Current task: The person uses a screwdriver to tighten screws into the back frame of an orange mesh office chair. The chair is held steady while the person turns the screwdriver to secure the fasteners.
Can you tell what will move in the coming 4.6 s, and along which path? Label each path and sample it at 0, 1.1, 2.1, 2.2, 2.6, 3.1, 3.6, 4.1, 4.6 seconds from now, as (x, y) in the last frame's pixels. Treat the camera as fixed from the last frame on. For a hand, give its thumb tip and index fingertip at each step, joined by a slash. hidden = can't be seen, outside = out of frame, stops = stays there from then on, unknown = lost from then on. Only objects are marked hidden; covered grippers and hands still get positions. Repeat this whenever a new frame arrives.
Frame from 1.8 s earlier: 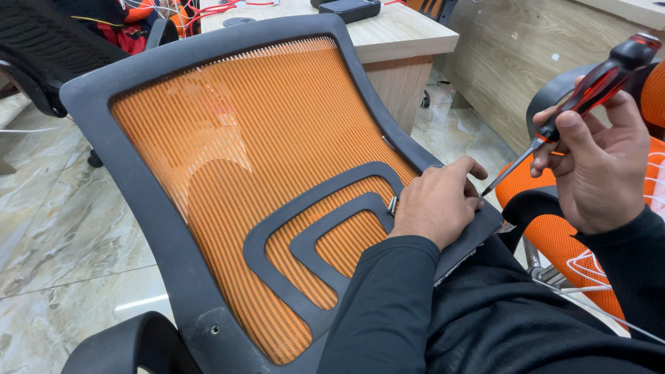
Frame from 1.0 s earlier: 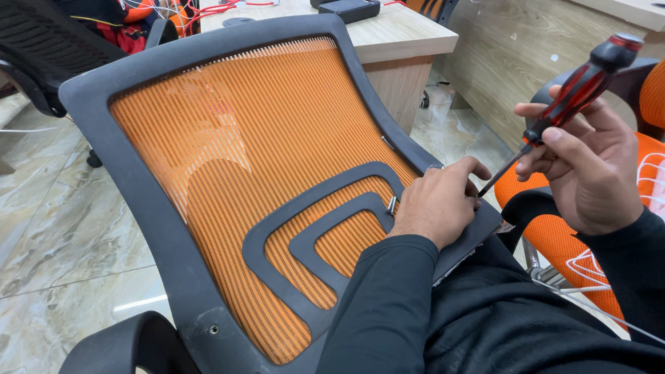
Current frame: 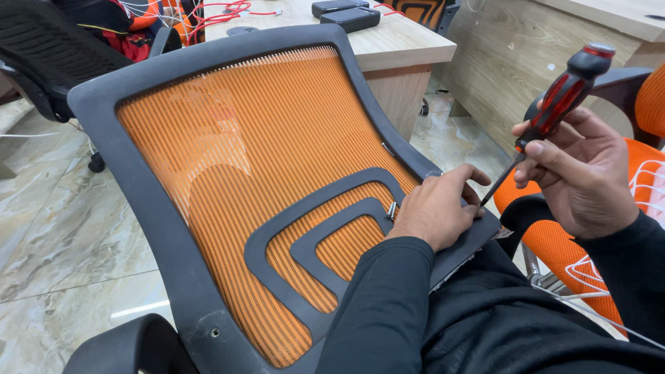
right hand: (534, 148)/(541, 117) (538, 154)/(538, 118) (523, 160)/(530, 127) (524, 161)/(526, 121) (529, 153)/(539, 118) (530, 154)/(533, 113) (536, 157)/(534, 120) (528, 157)/(532, 122) (525, 158)/(537, 106)

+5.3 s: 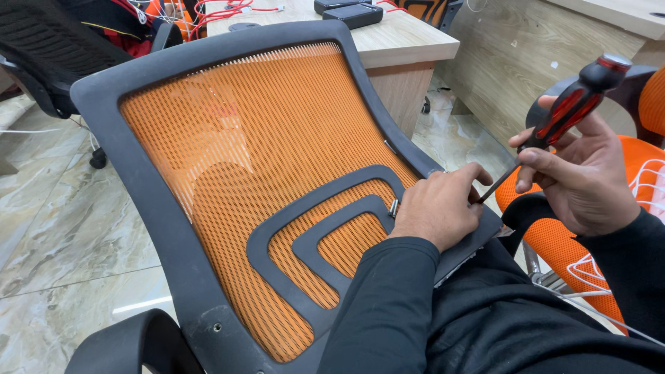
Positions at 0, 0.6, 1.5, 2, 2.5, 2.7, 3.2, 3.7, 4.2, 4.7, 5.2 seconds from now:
red and black screwdriver: (552, 127) (553, 128) (549, 127) (540, 128) (548, 124) (554, 128) (551, 126) (544, 125) (548, 126) (545, 126) (527, 122)
right hand: (529, 154)/(541, 104) (527, 156)/(545, 102) (535, 155)/(547, 91) (531, 159)/(547, 103) (544, 148)/(549, 97) (529, 152)/(553, 90) (532, 156)/(547, 90) (539, 156)/(550, 103) (540, 160)/(547, 101) (520, 156)/(540, 109) (515, 153)/(533, 99)

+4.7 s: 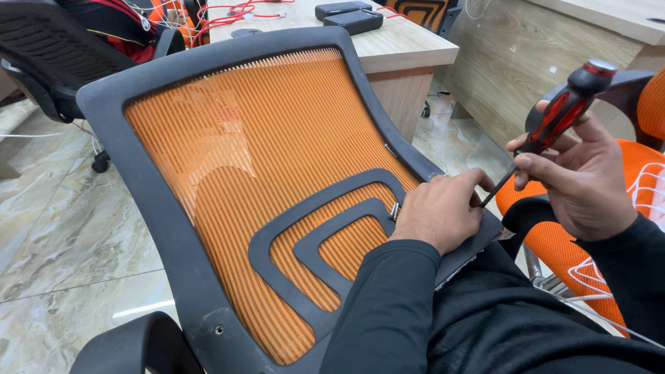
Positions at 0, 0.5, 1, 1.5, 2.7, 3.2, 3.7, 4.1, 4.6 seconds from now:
red and black screwdriver: (544, 131) (526, 127) (528, 128) (532, 128) (528, 129) (533, 130) (539, 132) stops
right hand: (519, 160)/(539, 114) (514, 158)/(532, 105) (517, 157)/(535, 106) (520, 160)/(526, 108) (527, 159)/(529, 111) (516, 161)/(534, 112) (524, 164)/(531, 102) (527, 160)/(530, 113) (521, 162)/(533, 105)

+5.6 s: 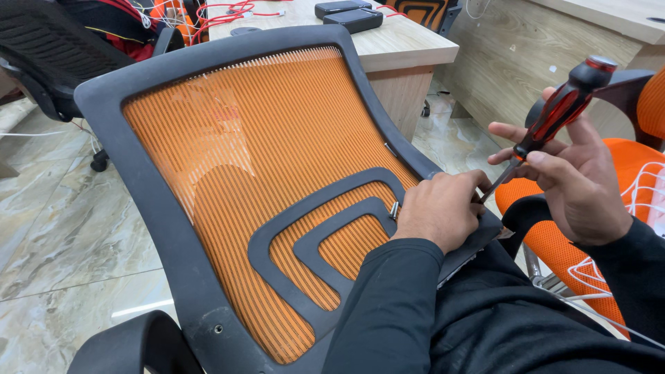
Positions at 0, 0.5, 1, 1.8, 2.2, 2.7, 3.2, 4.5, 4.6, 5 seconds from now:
red and black screwdriver: (543, 129) (534, 129) (536, 128) (539, 129) (534, 131) (567, 135) (586, 134) (554, 155) (544, 161) (542, 163)
right hand: (536, 160)/(545, 92) (516, 163)/(547, 98) (517, 162)/(543, 102) (525, 164)/(535, 105) (521, 168)/(537, 114) (528, 143)/(530, 110) (560, 122)/(554, 107) (535, 133)/(504, 130) (524, 143)/(493, 143) (520, 144)/(484, 148)

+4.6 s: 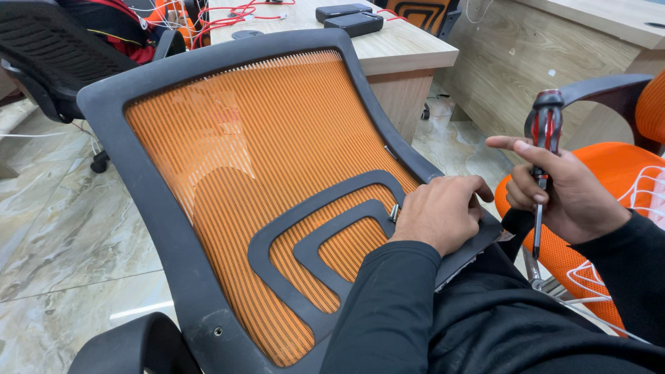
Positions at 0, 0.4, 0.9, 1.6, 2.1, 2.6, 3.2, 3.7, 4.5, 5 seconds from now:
red and black screwdriver: (542, 164) (540, 167) (557, 165) (576, 140) (548, 144) (539, 141) (515, 120) (516, 127) (510, 121) (510, 124)
left hand: (474, 212)/(487, 199) (475, 212)/(486, 197) (513, 223)/(514, 162) (447, 169)/(452, 156) (452, 185)/(448, 177) (453, 184)/(449, 180) (453, 185)/(449, 178) (451, 186)/(452, 175) (449, 186)/(450, 176) (444, 184)/(451, 172)
right hand: (522, 146)/(492, 146) (518, 148)/(483, 152) (560, 147)/(517, 147) (598, 109)/(546, 122) (547, 125)/(510, 126) (535, 125)/(504, 127) (499, 104)/(486, 107) (490, 125)/(484, 109) (496, 130)/(492, 103) (487, 137)/(485, 110)

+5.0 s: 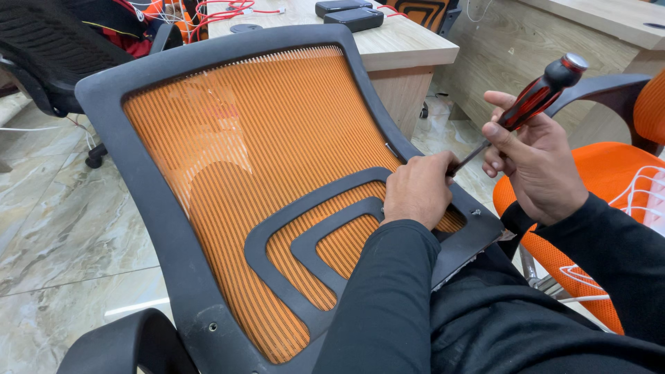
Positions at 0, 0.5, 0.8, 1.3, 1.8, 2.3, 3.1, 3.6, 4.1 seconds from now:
red and black screwdriver: (513, 117) (502, 113) (499, 113) (503, 107) stops
right hand: (490, 131)/(488, 103) (486, 137)/(497, 104) (485, 138)/(496, 112) (495, 128)/(505, 100) (493, 129)/(499, 105) (499, 124)/(510, 93) (506, 116)/(508, 98) (517, 111)/(512, 97) (516, 111)/(508, 100)

